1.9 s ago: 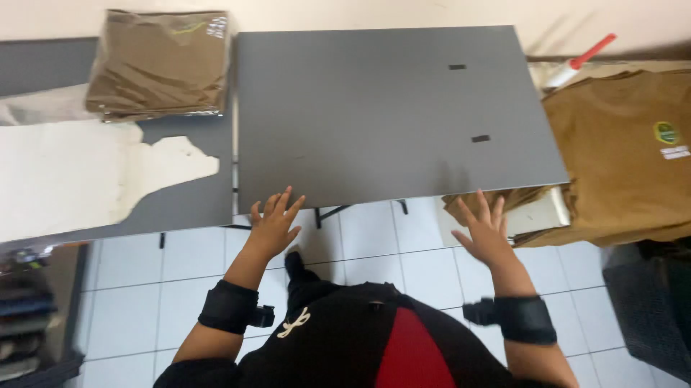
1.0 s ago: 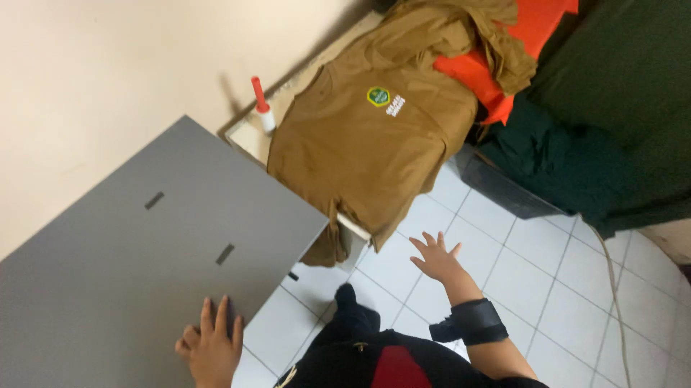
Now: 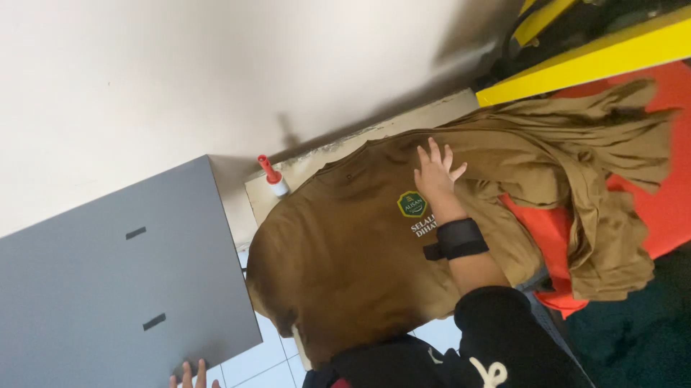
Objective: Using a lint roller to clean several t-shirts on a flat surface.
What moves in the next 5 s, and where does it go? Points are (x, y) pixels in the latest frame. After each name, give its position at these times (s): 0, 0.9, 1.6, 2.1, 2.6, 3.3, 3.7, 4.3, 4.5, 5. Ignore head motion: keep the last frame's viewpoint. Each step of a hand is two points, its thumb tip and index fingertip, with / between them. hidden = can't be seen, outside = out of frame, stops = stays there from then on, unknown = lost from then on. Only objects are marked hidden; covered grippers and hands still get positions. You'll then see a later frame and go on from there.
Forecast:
brown long-sleeve t-shirt with green logo: (373, 242) (369, 238) (358, 285) (411, 310) (404, 306) outside outside (26, 333) (72, 320) (97, 325)
left hand: (220, 376)/(208, 355) outside (304, 324)/(289, 289) (316, 343)/(322, 319) outside/(295, 381) outside outside outside outside outside
right hand: (415, 174)/(418, 149) (379, 155)/(376, 150) (425, 290)/(419, 292) (497, 301)/(486, 276) (496, 255)/(468, 249) (253, 374)/(239, 386) (191, 303)/(148, 314) (13, 134)/outside (31, 188)/outside (211, 367)/(211, 329)

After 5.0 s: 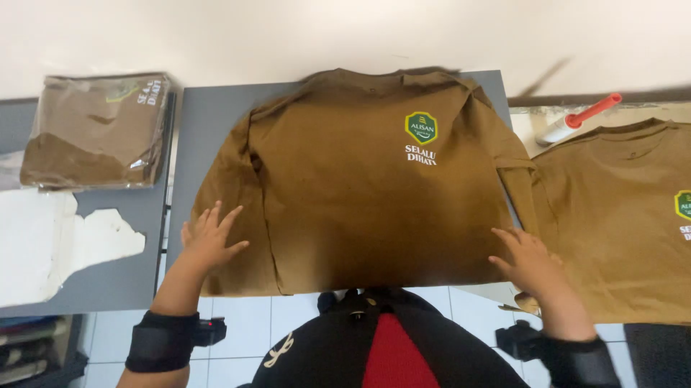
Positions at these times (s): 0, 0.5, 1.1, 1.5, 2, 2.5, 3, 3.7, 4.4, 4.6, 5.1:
brown long-sleeve t-shirt with green logo: (362, 189) (361, 187) (363, 187) (368, 178) (373, 176) (383, 194) (382, 176) (401, 174) (399, 179) stops
lint roller with red handle: (574, 121) (574, 121) (574, 121) (574, 121) (574, 121) (574, 121) (644, 131) (403, 248) (489, 214) (540, 215) (454, 232)
left hand: (247, 245)/(238, 209) (235, 272)/(199, 258) (45, 195)/(37, 192) (270, 248)/(252, 214) (291, 249)/(278, 219) (300, 255)/(286, 226) (286, 238)/(280, 215) (306, 246)/(286, 213) (311, 252)/(285, 215) stops
right hand: (489, 261)/(492, 229) (445, 261)/(462, 217) (442, 249)/(459, 206) (439, 246)/(458, 203) (503, 240)/(511, 204) (613, 125)/(613, 107) (646, 153)/(650, 162) (422, 268)/(431, 249) (493, 229)/(509, 235) (533, 226)/(551, 235) (464, 249)/(479, 248)

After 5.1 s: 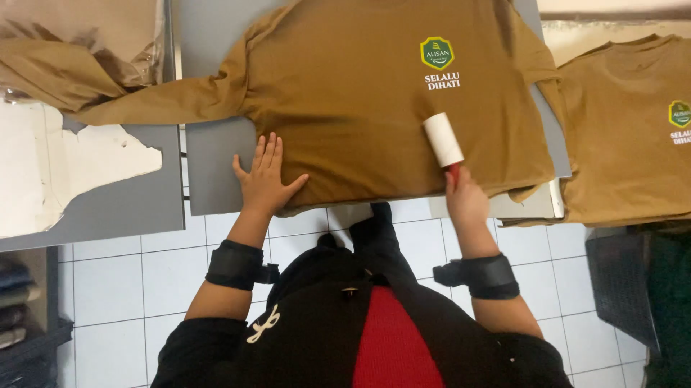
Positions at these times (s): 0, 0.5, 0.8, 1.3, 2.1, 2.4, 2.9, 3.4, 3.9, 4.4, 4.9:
brown long-sleeve t-shirt with green logo: (389, 102) (394, 103) (381, 100) (378, 91) (377, 89) (390, 88) (405, 103) (403, 102) (408, 102) (408, 108) (394, 134)
lint roller with red handle: (446, 148) (550, 143) (464, 123) (326, 143) (340, 8) (315, 109) (383, 117) (487, 108) (527, 132) (611, 148) (457, 126)
left hand: (306, 178)/(276, 139) (306, 176)/(277, 138) (303, 176)/(272, 137) (310, 191)/(266, 133) (318, 190)/(270, 135) (318, 194)/(275, 131) (317, 196)/(279, 132) (323, 192)/(283, 130) (324, 189)/(283, 127) (319, 196)/(282, 139) (302, 204)/(295, 192)
right hand: (449, 174)/(462, 174) (541, 163)/(551, 168) (479, 154)/(482, 154) (380, 147)/(375, 138) (374, 22)/(378, 7) (364, 105)/(361, 94) (411, 134)/(421, 125) (478, 145)/(493, 145) (507, 165)/(521, 164) (590, 175)/(606, 183) (452, 162)/(474, 154)

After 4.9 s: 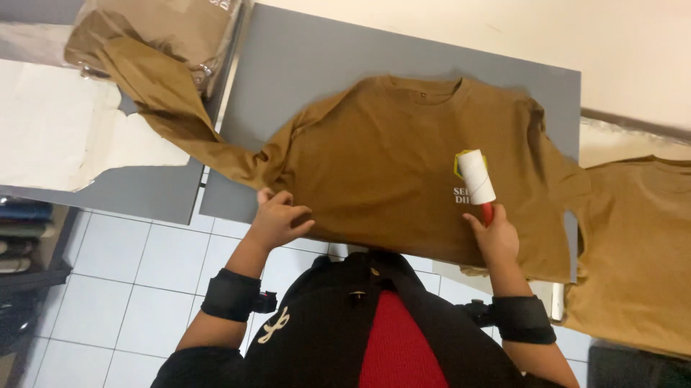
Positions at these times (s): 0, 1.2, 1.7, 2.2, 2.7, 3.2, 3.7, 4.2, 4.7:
brown long-sleeve t-shirt with green logo: (416, 172) (434, 178) (440, 179) (436, 183) (456, 186) (453, 184) (440, 185) (467, 192) (484, 193)
lint roller with red handle: (478, 185) (508, 202) (514, 200) (511, 200) (547, 198) (382, 173) (484, 138) (539, 168) (578, 184)
left hand: (308, 219)/(305, 205) (232, 142)/(233, 135) (136, 114)/(142, 109) (124, 96)/(124, 86) (287, 203)/(294, 173) (280, 206)/(250, 154) (279, 204)/(254, 157) (283, 201)/(271, 164) (308, 185)/(290, 143)
right hand: (468, 214)/(494, 212) (499, 225)/(521, 231) (502, 224)/(525, 230) (502, 223)/(525, 231) (531, 222)/(557, 225) (402, 196)/(410, 189) (483, 167)/(500, 160) (514, 201)/(548, 196) (546, 219)/(582, 211)

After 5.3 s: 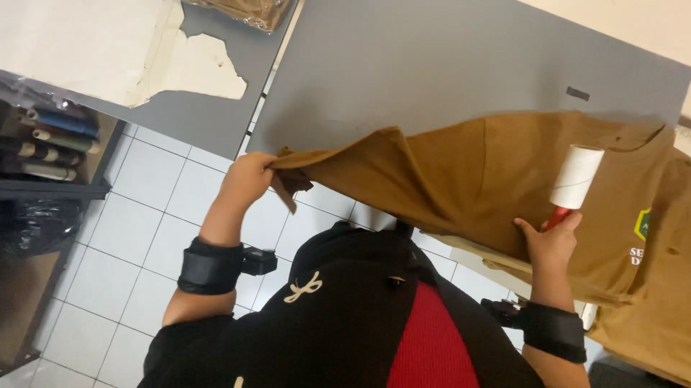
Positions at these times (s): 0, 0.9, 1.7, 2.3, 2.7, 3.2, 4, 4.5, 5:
brown long-sleeve t-shirt with green logo: (529, 194) (526, 200) (511, 193) (559, 187) (571, 198) (547, 196) (547, 189) (491, 175) (484, 173)
lint roller with red handle: (573, 185) (599, 191) (440, 142) (531, 153) (543, 179) (567, 218) (633, 230) (573, 188) (548, 170)
left hand: (267, 169)/(272, 160) (280, 154)/(282, 123) (275, 162)/(280, 128) (276, 156)/(278, 124) (269, 147)/(273, 120) (267, 143)/(274, 118) (251, 75)/(244, 75) (336, 50)/outside (391, 149)/(390, 124)
right hand: (518, 223)/(566, 216) (540, 220)/(586, 222) (444, 188)/(459, 167) (510, 194)/(537, 181) (526, 223)/(550, 210) (545, 255)/(573, 247) (601, 257)/(615, 263) (548, 215)/(550, 213) (530, 204)/(534, 199)

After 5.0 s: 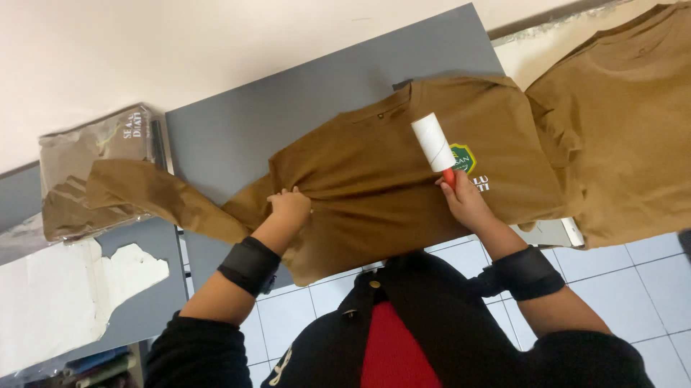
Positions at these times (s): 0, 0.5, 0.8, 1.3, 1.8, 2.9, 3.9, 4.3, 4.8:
brown long-sleeve t-shirt with green logo: (394, 183) (337, 211) (339, 202) (337, 209) (338, 205) (335, 218) (332, 225) (340, 221) (341, 217)
lint roller with red handle: (436, 149) (468, 150) (501, 135) (535, 120) (638, 94) outside outside (683, 5) (478, 164)
left hand: (313, 216)/(300, 196) (246, 237)/(235, 232) (312, 230)/(291, 191) (297, 237)/(283, 196) (295, 230)/(282, 190) (296, 242)/(285, 199) (301, 251)/(282, 211) (309, 247)/(292, 210) (313, 236)/(299, 220)
right hand: (444, 186)/(445, 178) (473, 186)/(486, 171) (499, 170)/(517, 164) (537, 165)/(537, 140) (605, 136)/(626, 109) (651, 145)/(684, 132) (663, 107)/(679, 98) (619, 66)/(639, 54) (503, 193)/(509, 177)

